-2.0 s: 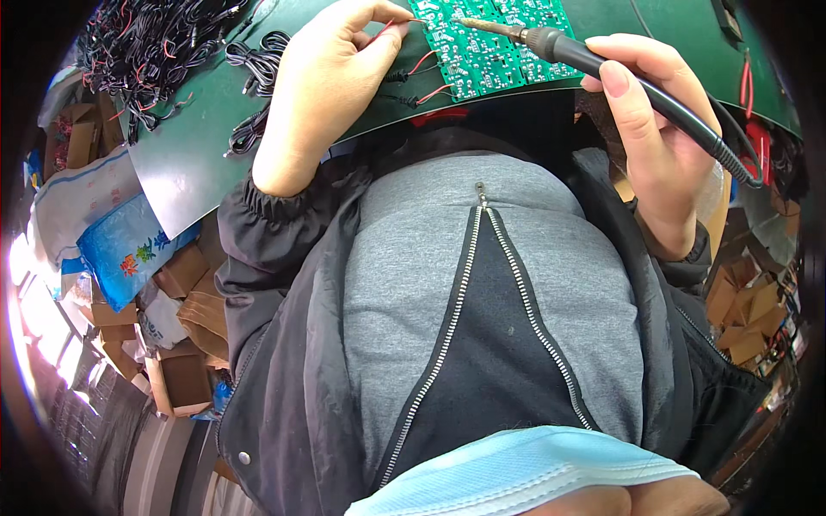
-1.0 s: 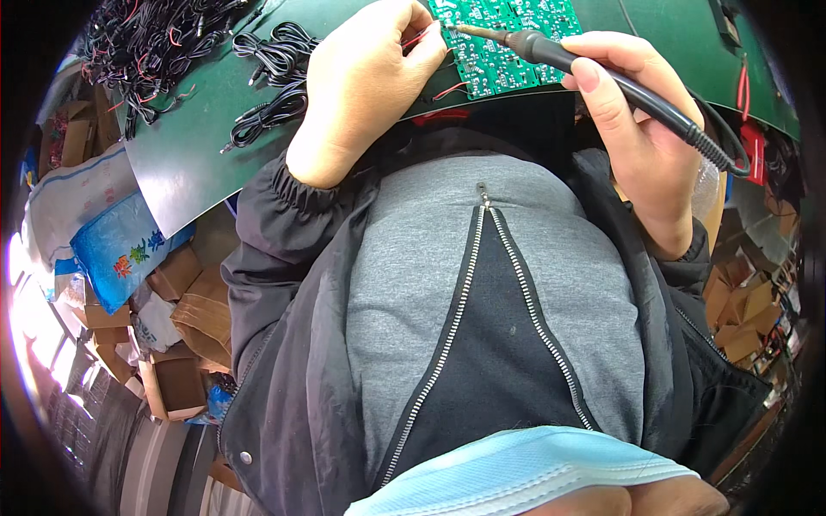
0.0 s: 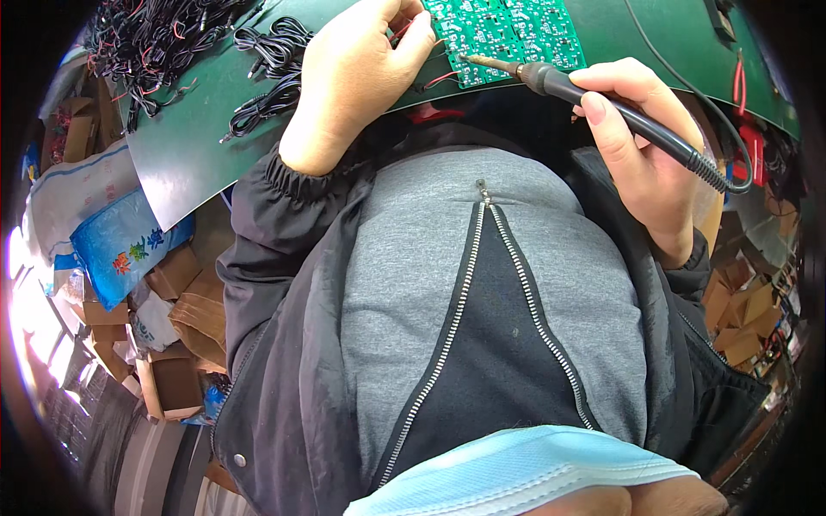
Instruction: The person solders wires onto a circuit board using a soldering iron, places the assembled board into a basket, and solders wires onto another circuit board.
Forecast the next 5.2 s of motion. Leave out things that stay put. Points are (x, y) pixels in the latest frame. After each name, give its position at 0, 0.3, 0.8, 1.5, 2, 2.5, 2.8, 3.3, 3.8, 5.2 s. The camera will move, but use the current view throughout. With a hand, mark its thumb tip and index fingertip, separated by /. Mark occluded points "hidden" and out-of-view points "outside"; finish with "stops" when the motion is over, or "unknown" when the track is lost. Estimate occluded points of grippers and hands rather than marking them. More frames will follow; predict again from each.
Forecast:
soldering iron: (609, 108) (622, 81) (599, 57) (605, 57) (617, 105) (613, 110) (615, 104) (620, 55) (598, 41) (627, 66)
left hand: (430, 18)/(415, 19) (419, 17)/(409, 14) (435, 18)/(424, 13) (431, 18)/(421, 15) (378, 27)/(378, 14) (385, 28)/(386, 11) outside (422, 9)/(412, 3) unknown
right hand: (585, 98)/(581, 76) (614, 77)/(602, 56) (581, 51)/(571, 27) (598, 55)/(587, 30) (599, 100)/(593, 77) (596, 100)/(588, 80) (604, 98)/(594, 75) (610, 51)/(597, 27) (583, 39)/(571, 15) (629, 66)/(618, 35)

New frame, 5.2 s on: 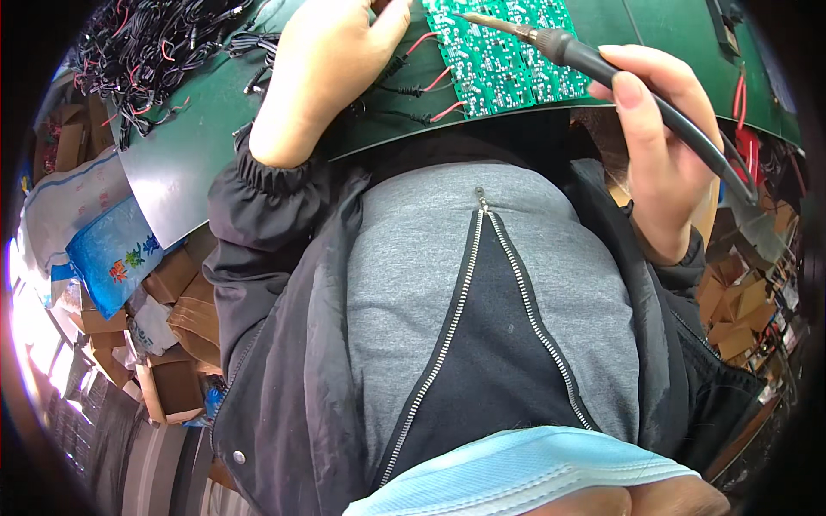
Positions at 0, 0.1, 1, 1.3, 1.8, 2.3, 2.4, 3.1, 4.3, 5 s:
soldering iron: (619, 80) (606, 58) (622, 59) (621, 118) (601, 132) (631, 87) (626, 47) (599, 21) (599, 28) (621, 28)
coiled black cable with red lead: (265, 72) (265, 74) (270, 74) (266, 74) (255, 76) (242, 78) stops
coiled black cable with red lead: (257, 44) (257, 44) (257, 44) (257, 44) (247, 45) (239, 45) (237, 41) (247, 53) (253, 57) (254, 54)
left hand: (405, 2)/outside (408, 3)/(400, 0) (427, 9)/(418, 4) (414, 6)/(406, 0) (341, 23)/(339, 18) outside outside outside outside outside
right hand: (622, 80)/(612, 48) (599, 56)/(588, 27) (620, 59)/(611, 32) (613, 114)/(607, 89) (586, 130)/(581, 106) (623, 79)/(617, 48) (619, 47)/(607, 20) (592, 21)/outside (580, 26)/outside (612, 28)/outside

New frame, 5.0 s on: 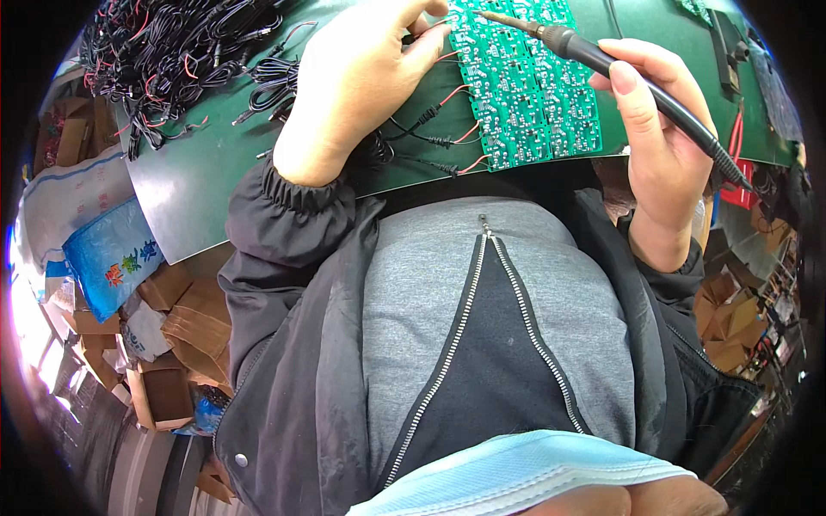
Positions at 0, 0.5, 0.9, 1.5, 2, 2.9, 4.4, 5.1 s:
soldering iron: (622, 72) (598, 67) (609, 75) (622, 18) (604, 5) (601, 4) (600, 9) (605, 17)
bunch of black cables: hidden hidden hidden (227, 22) (231, 33) (230, 20) outside outside
left hand: (441, 31)/(437, 25) (432, 30)/(429, 26) (445, 31)/(442, 26) (434, 31)/(426, 23) (185, 59)/(188, 42) (197, 13)/(196, 8) (300, 18)/outside outside
right hand: (615, 72)/(603, 44) (587, 65)/(575, 42) (600, 74)/(585, 49) (621, 28)/(625, 11) (601, 8)/outside (593, 2)/outside stops

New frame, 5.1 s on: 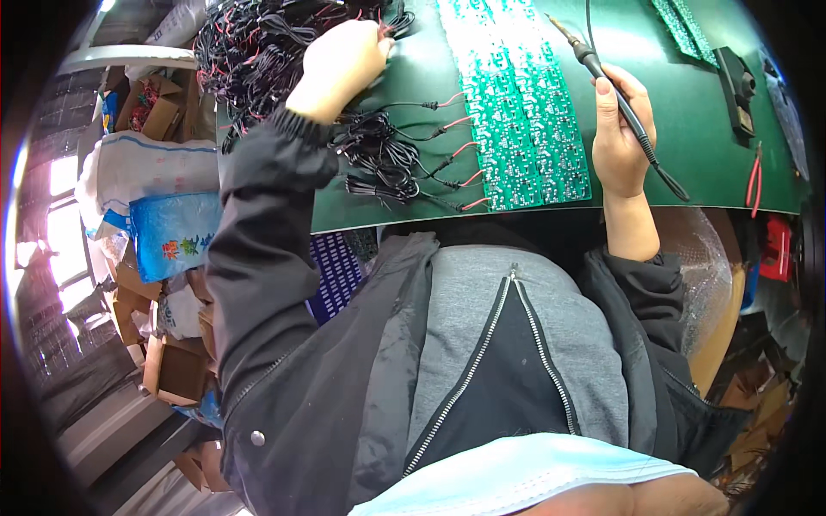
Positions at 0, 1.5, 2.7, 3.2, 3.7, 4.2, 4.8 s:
soldering iron: (612, 93) (565, 34) hidden hidden (581, 66) (564, 80) (560, 80)
coiled black cable with red lead: hidden (336, 120) hidden (345, 106) (339, 108) stops
bunch of black cables: (355, 26) (324, 43) (324, 43) (324, 43) hidden hidden hidden
left hand: (392, 42)/(372, 46) (452, 73)/(449, 62) unknown
right hand: (599, 83)/(602, 68) (545, 29)/(545, 12) outside outside (580, 58)/(568, 45) (556, 80)/(545, 68) (551, 78)/(539, 66)

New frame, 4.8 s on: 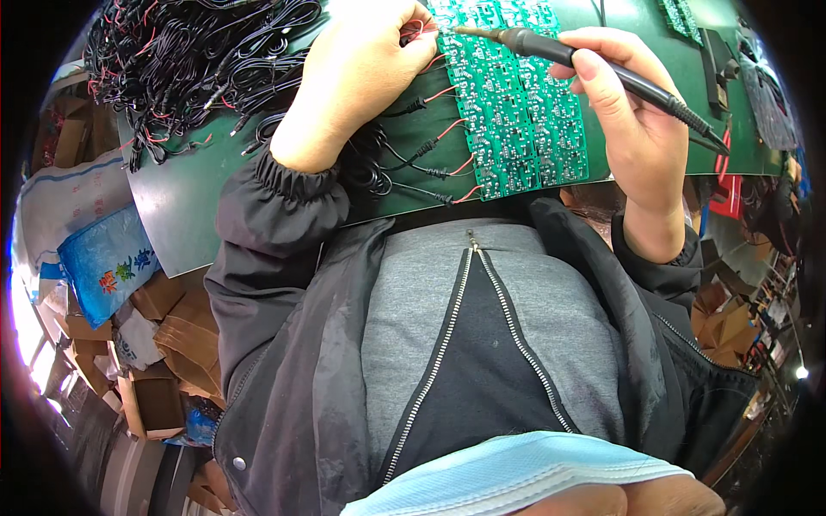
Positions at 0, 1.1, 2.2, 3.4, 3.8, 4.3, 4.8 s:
soldering iron: (591, 62) (601, 60) (609, 45) hidden (596, 31) (573, 29) (597, 26)
coiled black cable with red lead: (258, 48) hidden hidden (255, 54) (265, 65) stops
left hand: (431, 34)/(422, 26) (437, 18)/(427, 9) (430, 23)/(419, 16) outside/(402, 8) outside (430, 5)/(412, 2) (430, 5)/outside
right hand: (584, 59)/(562, 37) (602, 58)/(584, 33) (619, 47)/(596, 22) unknown

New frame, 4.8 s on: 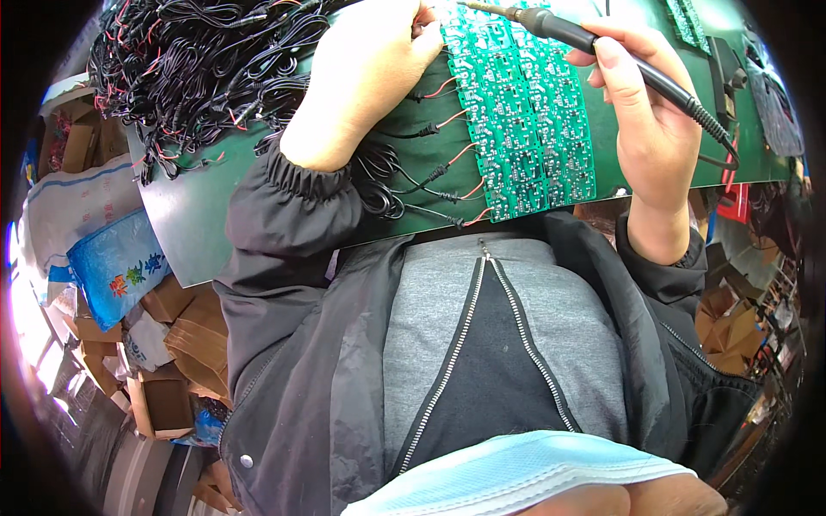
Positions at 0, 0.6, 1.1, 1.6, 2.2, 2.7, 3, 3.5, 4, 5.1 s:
soldering iron: (607, 50) (606, 30) (576, 40) (573, 39) (604, 44) outside hidden hidden hidden (578, 11)
coiled black cable with red lead: (277, 95) (272, 91) (279, 93) (279, 93) (279, 94) (329, 73) hidden hidden hidden hidden
coiled black cable with red lead: hidden hidden hidden hidden hidden outside (283, 43) (280, 58) (270, 73) (264, 77)
left hand: (439, 25)/(422, 19) (424, 12)/(408, 13) (431, 19)/(415, 16) (430, 19)/(416, 15) (433, 13)/(418, 9) (314, 5)/outside outside outside (418, 3)/outside (419, 1)/(401, 1)
right hand: (607, 53)/(583, 25) (607, 33)/(585, 7) (569, 40)/(551, 21) (565, 40)/(545, 20) (595, 45)/(577, 19) outside outside outside outside (557, 13)/outside

